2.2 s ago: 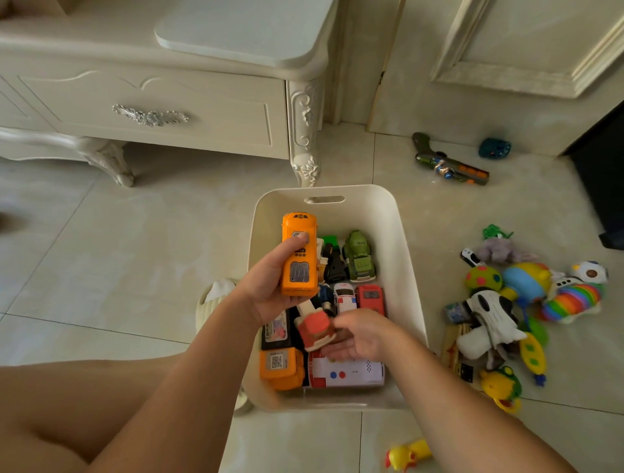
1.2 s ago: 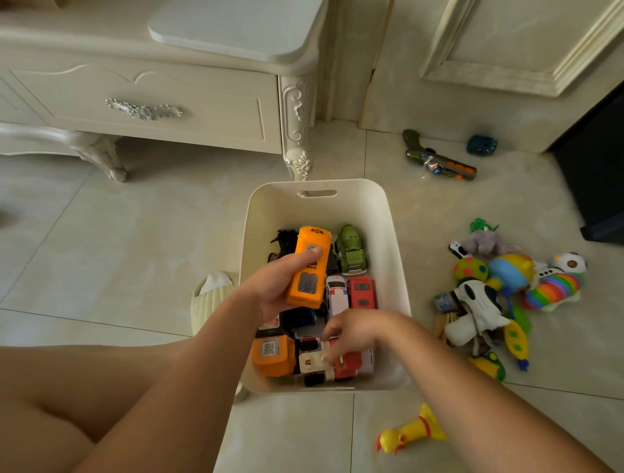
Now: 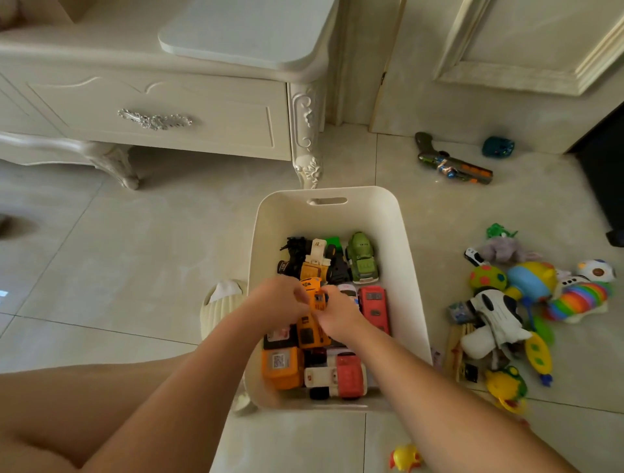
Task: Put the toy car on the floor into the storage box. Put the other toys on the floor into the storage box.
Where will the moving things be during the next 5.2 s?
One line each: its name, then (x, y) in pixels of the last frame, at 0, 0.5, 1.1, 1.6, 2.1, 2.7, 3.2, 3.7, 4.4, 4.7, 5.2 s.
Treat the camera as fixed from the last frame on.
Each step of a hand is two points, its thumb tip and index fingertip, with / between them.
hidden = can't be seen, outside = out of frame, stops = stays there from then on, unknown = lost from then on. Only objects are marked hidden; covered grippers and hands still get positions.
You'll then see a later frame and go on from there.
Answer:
white and navy astronaut toy gun: (493, 322) (493, 322) (504, 321) (508, 310) (561, 250) (484, 266) (474, 257) (440, 200) (296, 245) (320, 270) (374, 286)
yellow and blue toy microphone: (528, 283) (528, 283) (528, 283) (528, 283) (528, 283) (533, 282) (528, 275) (550, 208) (344, 281) (349, 284) (346, 278)
left hand: (309, 306)/(312, 305) (376, 254)/(385, 252) (484, 322)/(483, 312) (478, 307)/(458, 295) (539, 249)/(523, 259) (493, 260)/(474, 264) (485, 250)/(464, 253) (429, 182)/(434, 189) (298, 231)/(303, 234) (328, 257)/(327, 257) (360, 285)/(377, 280)
right hand: (307, 305)/(314, 296) (399, 249)/(390, 234) (501, 314)/(515, 309) (530, 316)/(525, 307) (577, 269)/(577, 260) (514, 300)/(515, 300) (508, 283)/(505, 285) (486, 256)/(489, 235) (328, 319)/(340, 312) (353, 285)/(352, 292) (358, 258)/(378, 241)

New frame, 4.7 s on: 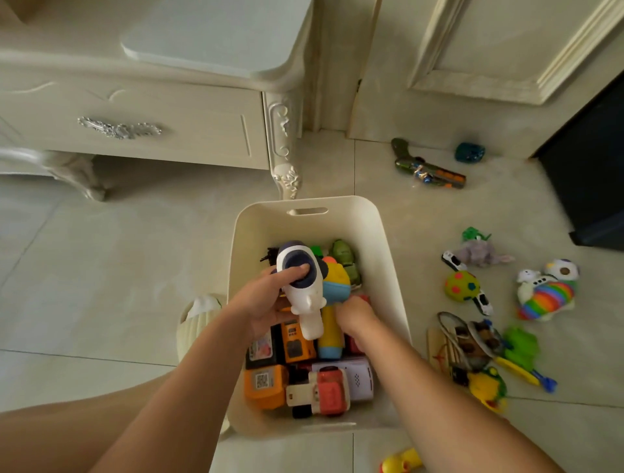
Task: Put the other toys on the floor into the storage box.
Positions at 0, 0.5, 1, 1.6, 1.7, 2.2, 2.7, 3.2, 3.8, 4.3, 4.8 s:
white and navy astronaut toy gun: (302, 285) (358, 298) (347, 304) (347, 319) (347, 317) (345, 332) (359, 336) stops
yellow spotted soccer ball: (462, 286) (462, 286) (462, 286) (462, 286) (462, 286) (462, 286) (462, 286) (462, 286) (456, 286) (464, 294) (511, 283)
cream and blue pop-it game: (538, 290) (538, 290) (538, 290) (538, 290) (538, 290) (538, 290) (538, 290) (538, 290) (538, 290) (514, 291) (510, 309)
left hand: (310, 271)/(310, 270) (344, 298)/(361, 292) (332, 309)/(337, 284) (332, 317)/(335, 305) (332, 318)/(335, 308) (335, 317)/(339, 307) (393, 254)/(413, 249) (478, 317)/(472, 303) (473, 297)/(462, 270) (491, 290)/(462, 293) (531, 268)/(518, 283)
right hand: (337, 296)/(335, 303) (341, 270)/(361, 251) (355, 295)/(359, 268) (346, 338)/(352, 281) (341, 334)/(350, 274) (334, 340)/(348, 296) (494, 272)/(480, 260) (555, 345)/(550, 331) (532, 279)/(568, 292) (518, 293)/(540, 290) (513, 307)/(523, 290)

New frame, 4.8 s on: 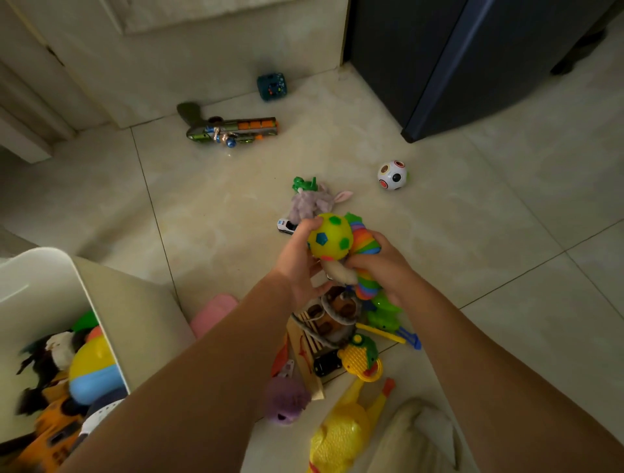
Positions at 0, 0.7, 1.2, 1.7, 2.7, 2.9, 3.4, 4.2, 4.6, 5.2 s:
yellow spotted soccer ball: (330, 237) outside outside outside outside outside outside (37, 323) outside outside
rainbow slug toy: (364, 254) (14, 283) (34, 314) (84, 326) (110, 315) stops
cream and blue pop-it game: (339, 268) outside outside outside outside outside outside outside outside outside
left hand: (325, 220)/(336, 234) outside outside outside outside outside outside outside outside outside
right hand: (344, 262)/(353, 234) outside outside (68, 355)/(77, 301) outside/(14, 351) (1, 389)/outside outside (5, 317)/(57, 302) outside/(12, 341) (1, 370)/(16, 347)

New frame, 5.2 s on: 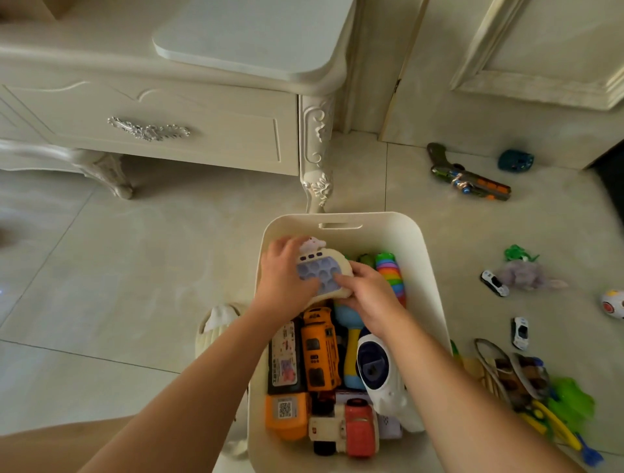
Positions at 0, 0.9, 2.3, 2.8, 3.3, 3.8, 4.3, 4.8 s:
cream and blue pop-it game: (320, 273) (334, 269) stops
purple round animal toy: hidden hidden (467, 421) (500, 391) (510, 365) (503, 316) (296, 322) (307, 351)
brown capybara toy with white loop: (515, 375) (515, 375) (510, 368) (507, 367) (585, 366) outside (351, 329) (342, 339)
left hand: (310, 271)/(303, 232) (293, 279)/(297, 263) (470, 441)/(460, 403) (522, 391)/(508, 390) (531, 365)/(505, 354) (502, 311)/(491, 301) (300, 312)/(305, 303) (320, 335)/(321, 339)
right hand: (336, 272)/(336, 262) (357, 259)/(361, 245) (495, 388)/(513, 355) (510, 385)/(512, 353) (596, 363)/(578, 354) outside/(576, 309) (356, 317)/(340, 312) (344, 357)/(341, 307)

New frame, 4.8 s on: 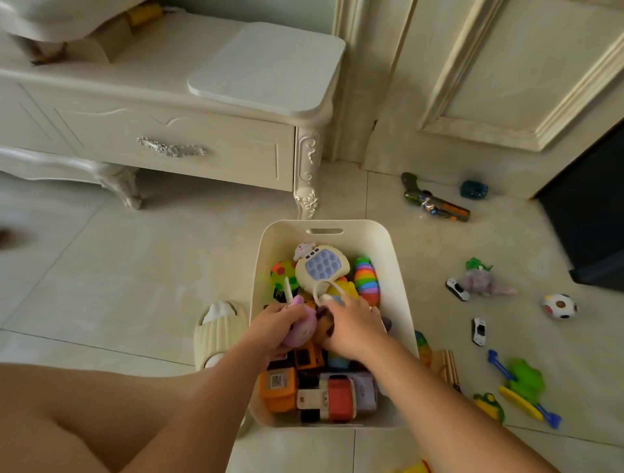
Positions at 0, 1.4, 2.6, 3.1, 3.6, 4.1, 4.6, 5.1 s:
purple round animal toy: (297, 325) (308, 322) (312, 308) (328, 296) (355, 269) stops
brown capybara toy with white loop: (326, 320) (280, 287) (284, 300) stops
left hand: (308, 311)/(309, 316) (326, 328)/(317, 314) (317, 292)/(321, 302) (307, 309)/(309, 300) (309, 324)/(311, 308) (316, 316)/(320, 301) (463, 310)/(484, 303) (466, 359)/(466, 351)
right hand: (327, 334)/(326, 295) (283, 291)/(281, 266) (317, 302)/(314, 282) (338, 285)/(332, 283) (357, 270)/(362, 259) (361, 286)/(345, 270) (515, 310)/(507, 298) (498, 384)/(523, 365)

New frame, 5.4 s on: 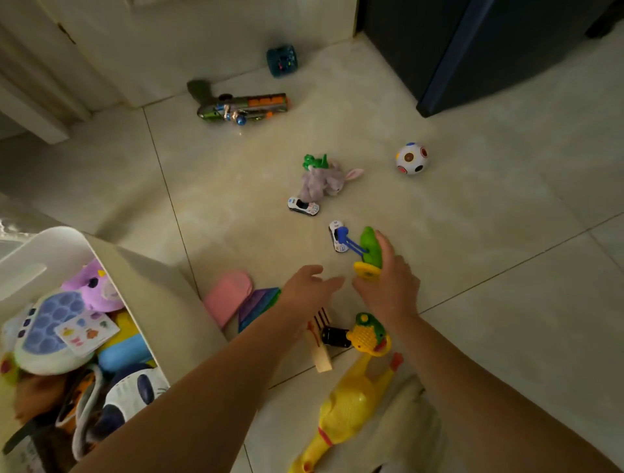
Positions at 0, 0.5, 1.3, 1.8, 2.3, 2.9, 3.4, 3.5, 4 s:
green frog balance toy: (369, 252) (247, 219) (259, 244) (260, 284) (139, 273) (25, 464) (60, 461) (53, 461) (26, 462)
gray-pink plush rabbit: (323, 182) (319, 182) (371, 281) (379, 361) (293, 296) (125, 394) (162, 391) (140, 396) (107, 371)
yellow and green crocheted toy: (368, 335) (368, 335) (368, 335) (355, 336) (264, 248) (38, 359) (84, 380) (65, 401) (52, 420)
left hand: (342, 271)/(325, 264) (254, 221)/(253, 218) (264, 247)/(261, 237) (263, 289)/(265, 274) (139, 282)/(169, 268) (16, 462)/(32, 464) outside/(69, 461) outside/(66, 454) (24, 467)/(44, 450)
right hand: (351, 273)/(372, 228) (305, 189)/(315, 163) (338, 245)/(346, 242) (372, 360)/(363, 320) (244, 271)/(262, 234) (27, 382)/(59, 310) (91, 372)/(122, 353) (69, 365)/(99, 354) (101, 388)/(111, 358)

